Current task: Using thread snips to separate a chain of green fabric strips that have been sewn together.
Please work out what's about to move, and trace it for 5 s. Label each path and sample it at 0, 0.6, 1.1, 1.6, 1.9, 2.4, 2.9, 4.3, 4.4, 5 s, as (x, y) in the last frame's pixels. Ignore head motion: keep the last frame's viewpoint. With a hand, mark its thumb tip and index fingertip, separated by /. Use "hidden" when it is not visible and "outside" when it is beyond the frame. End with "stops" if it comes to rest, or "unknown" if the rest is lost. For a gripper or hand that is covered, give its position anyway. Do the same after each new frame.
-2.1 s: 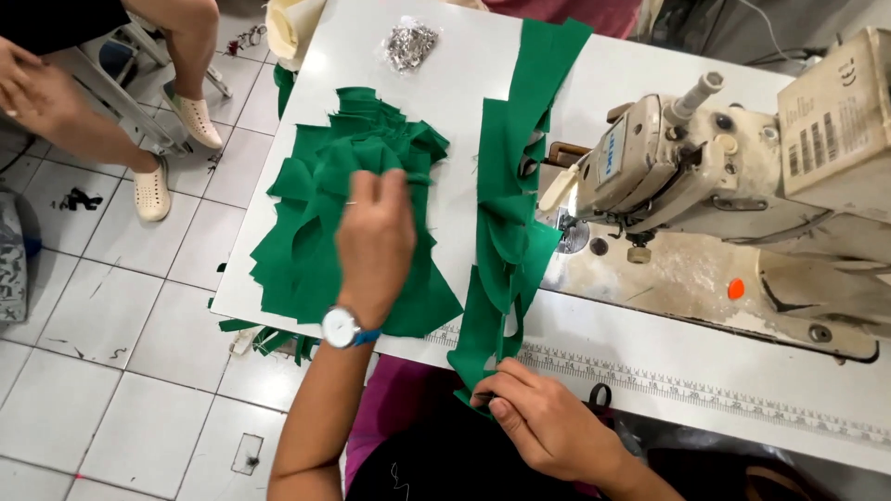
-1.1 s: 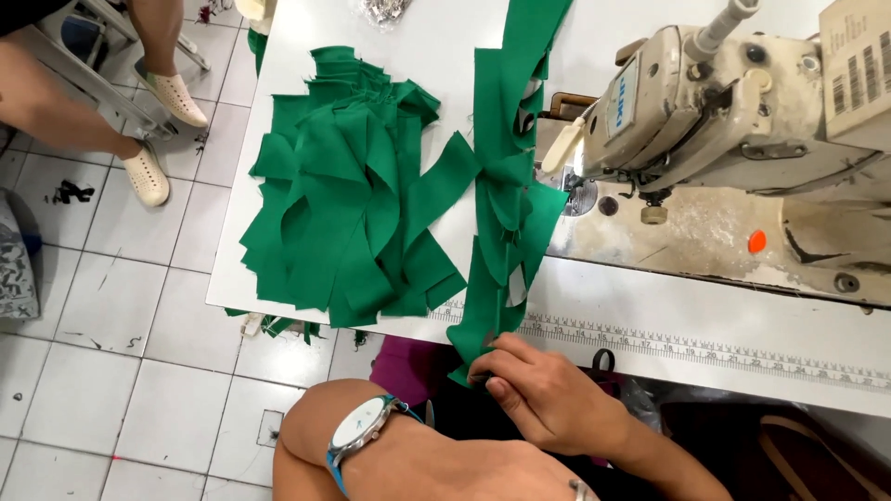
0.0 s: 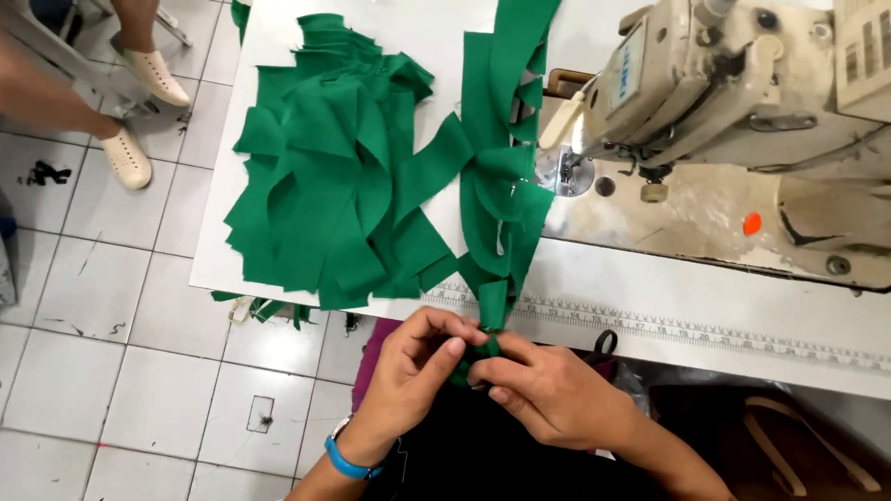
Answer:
black thread scissors: (592, 354) (590, 338) (629, 332) (620, 338) (623, 335) (610, 323) (620, 324) (619, 331) (623, 326) (626, 333)
bunch of green fabric strips: hidden (486, 355) (477, 347) (487, 344) (478, 334) (480, 330) (467, 336) (485, 350) (474, 361) (490, 370)
left hand: (465, 346)/(471, 334) (487, 341)/(481, 342) (477, 326)/(478, 325) (497, 355)/(506, 302) (474, 338)/(493, 316) (488, 319)/(501, 287) (459, 334)/(475, 316) (471, 332)/(498, 317) (459, 344)/(490, 343) (500, 357)/(506, 341)
right hand: (490, 390)/(473, 385) (546, 345)/(520, 337) (513, 342)/(533, 334) (515, 339)/(516, 330) (525, 316)/(528, 310) (499, 315)/(504, 304) (507, 314)/(521, 299) (521, 347)/(518, 338) (520, 328)/(522, 319) (523, 330)/(525, 321)

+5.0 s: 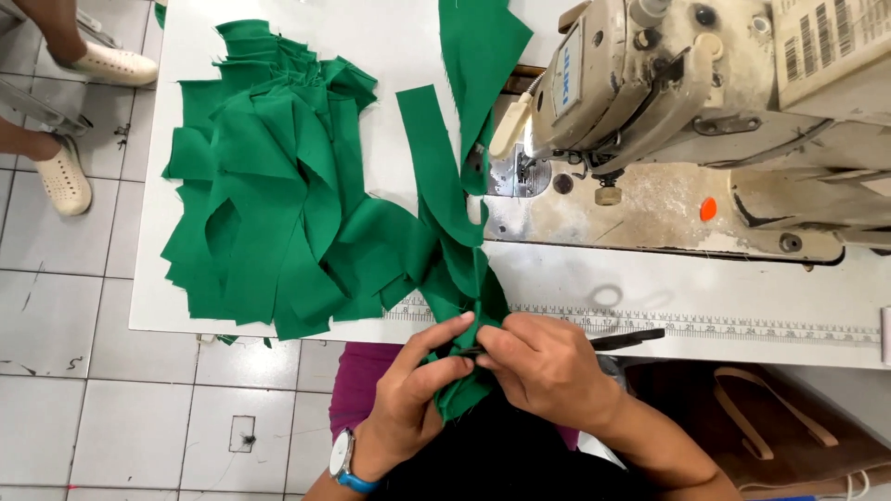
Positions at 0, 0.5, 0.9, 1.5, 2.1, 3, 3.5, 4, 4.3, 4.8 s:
black thread scissors: (588, 344) (590, 330) (600, 340) (595, 336) (577, 326) (579, 348) (583, 346) (570, 341) (569, 343) (573, 324)
chain of sewn green fabric strips: (457, 202) (460, 206) (466, 209) (453, 192) (453, 188) (466, 176) (453, 166) (453, 167) (448, 168) (442, 159)
bunch of green fabric strips: (457, 390) (454, 376) (470, 360) (471, 385) (467, 393) (291, 188) stops
bunch of green fabric strips: hidden hidden hidden hidden hidden hidden (427, 369) (431, 364) (427, 326) (429, 331)
left hand: (463, 380)/(467, 365) (447, 362)/(438, 347) (438, 345)/(473, 317) (438, 362)/(465, 360) (455, 369)/(472, 369) (483, 333)/(483, 308) (421, 338)/(422, 337) (438, 352)/(428, 305) (425, 334)/(436, 317) (432, 340)/(437, 337)
right hand: (483, 351)/(486, 339) (482, 333)/(488, 318) (498, 338)/(503, 329) (485, 334)/(491, 327) (499, 333)/(478, 307) (486, 367)/(463, 318) (486, 336)/(484, 326) (459, 338)/(464, 334) (465, 338)/(461, 324) (467, 308)/(474, 301)

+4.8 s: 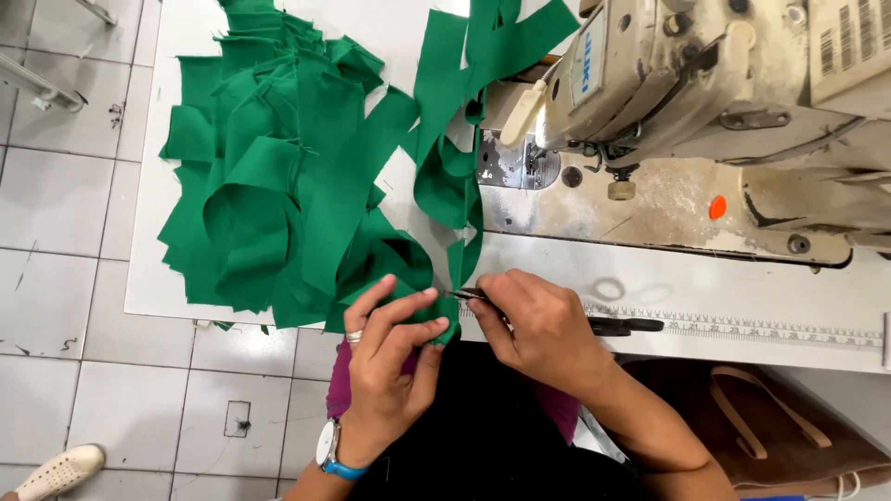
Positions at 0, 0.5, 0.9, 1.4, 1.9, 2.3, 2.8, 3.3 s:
black thread scissors: (582, 320) (601, 325) (595, 317) (596, 305) (607, 314) (570, 261) (550, 357) (671, 310)
chain of sewn green fabric strips: (454, 146) (464, 150) (469, 158) (472, 159) (458, 158) (462, 156) (470, 200) (503, 178)
bunch of green fabric strips: (434, 323) (463, 334) (449, 342) (467, 327) (444, 335) (418, 313) (387, 246) hidden
left hand: (437, 332)/(443, 329) (466, 344)/(465, 344) (459, 355)/(437, 339) (470, 304)/(476, 286) (445, 322)/(451, 310) (413, 307)/(414, 272) (439, 238)/(406, 233) (455, 279)/(421, 294)
right hand: (474, 300)/(481, 293) (501, 313)/(498, 305) (490, 308)/(490, 296) (497, 302)/(494, 293) (482, 299)/(495, 294) (455, 258)/(452, 245) (485, 471)/(499, 462) (567, 338)/(554, 333)

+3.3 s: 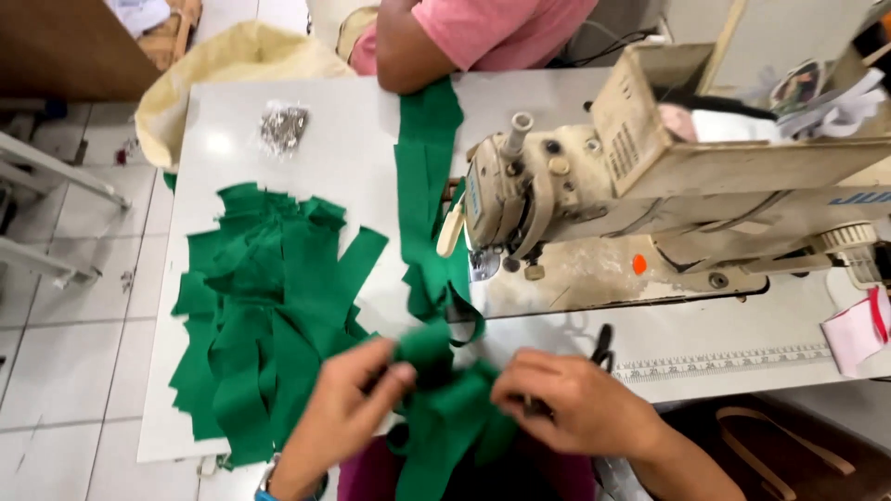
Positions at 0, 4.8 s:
chain of sewn green fabric strips: (434, 285) (440, 143)
left hand: (412, 373)/(387, 392) outside

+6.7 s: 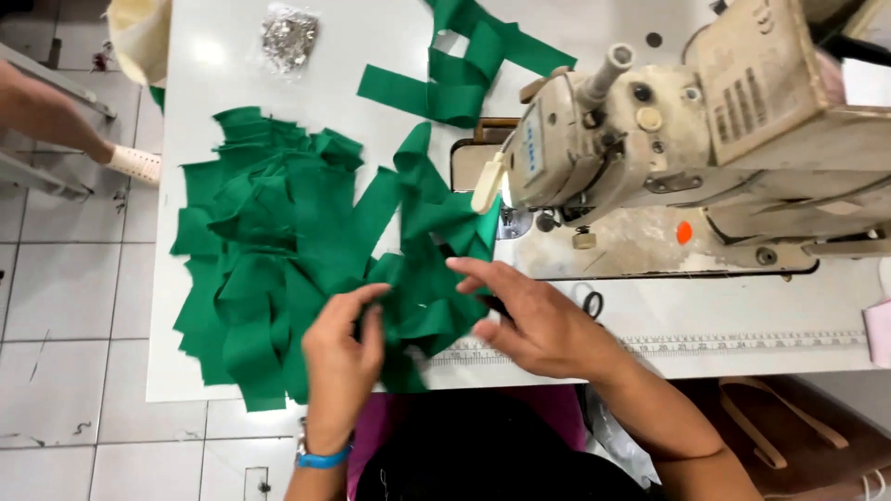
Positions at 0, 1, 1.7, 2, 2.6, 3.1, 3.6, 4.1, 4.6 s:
black thread scissors: (522, 298) (552, 325) (576, 321) (560, 340) (558, 337) (569, 319) (563, 315) (567, 334) (556, 343)
chain of sewn green fabric strips: (434, 209) (436, 202) (439, 219) (439, 235) (441, 226) (435, 214) (431, 212) (434, 237) (436, 232)
bunch of green fabric strips: hidden hidden (447, 372) (437, 384) (452, 369) (430, 369) (431, 367) (442, 392) (453, 391)
left hand: (374, 310)/(387, 292) (461, 331)/(466, 335) (443, 393)/(434, 384) (437, 401)/(446, 405) (451, 373)/(449, 384) (435, 310)/(433, 316) (430, 319)/(427, 317) (449, 423)/(423, 438) (444, 416)/(451, 411)
right hand: (476, 329)/(452, 274) (488, 314)/(484, 305) (508, 327)/(484, 319) (470, 349)/(455, 346) (471, 350)/(463, 354) (494, 302)/(485, 302) (500, 301)/(487, 303) (472, 354)/(473, 333) (457, 359)/(459, 349)

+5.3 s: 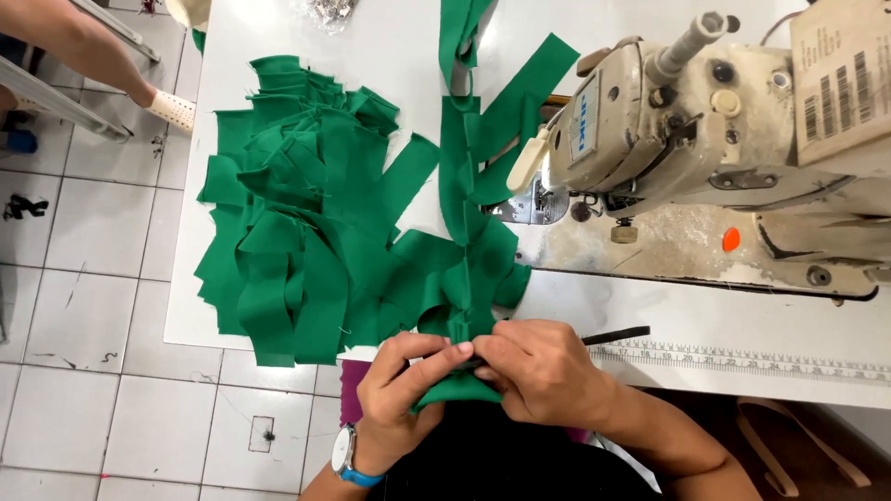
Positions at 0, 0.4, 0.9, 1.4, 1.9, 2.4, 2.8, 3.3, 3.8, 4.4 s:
black thread scissors: (574, 344) (578, 346) (583, 330) (596, 322) (570, 321) (564, 328) (550, 331) (562, 337) (553, 340) (564, 338)
chain of sewn green fabric strips: (471, 202) (465, 205) (472, 200) (471, 198) (471, 182) (462, 182) (457, 187) (420, 204) (441, 195) (448, 193)
bunch of green fabric strips: (457, 387) (454, 377) (444, 379) (449, 372) (316, 289) (287, 219) (289, 239) stops
left hand: (444, 361)/(460, 346) (443, 356)/(452, 336) (429, 353)/(458, 353) (411, 373)/(456, 355) (298, 250)/(314, 218) (360, 184)/(316, 126) (459, 380)/(441, 323) (359, 380)/(367, 366) (426, 336)/(435, 293) (412, 339)/(431, 325)
right hand: (481, 366)/(477, 352) (480, 357)/(476, 345) (475, 335)/(480, 323) (502, 318)/(488, 294) (506, 346)/(463, 331) (492, 340)/(468, 333) (463, 347)/(455, 336) (461, 338)/(462, 330) (440, 335)/(447, 327) (467, 333)/(465, 327)

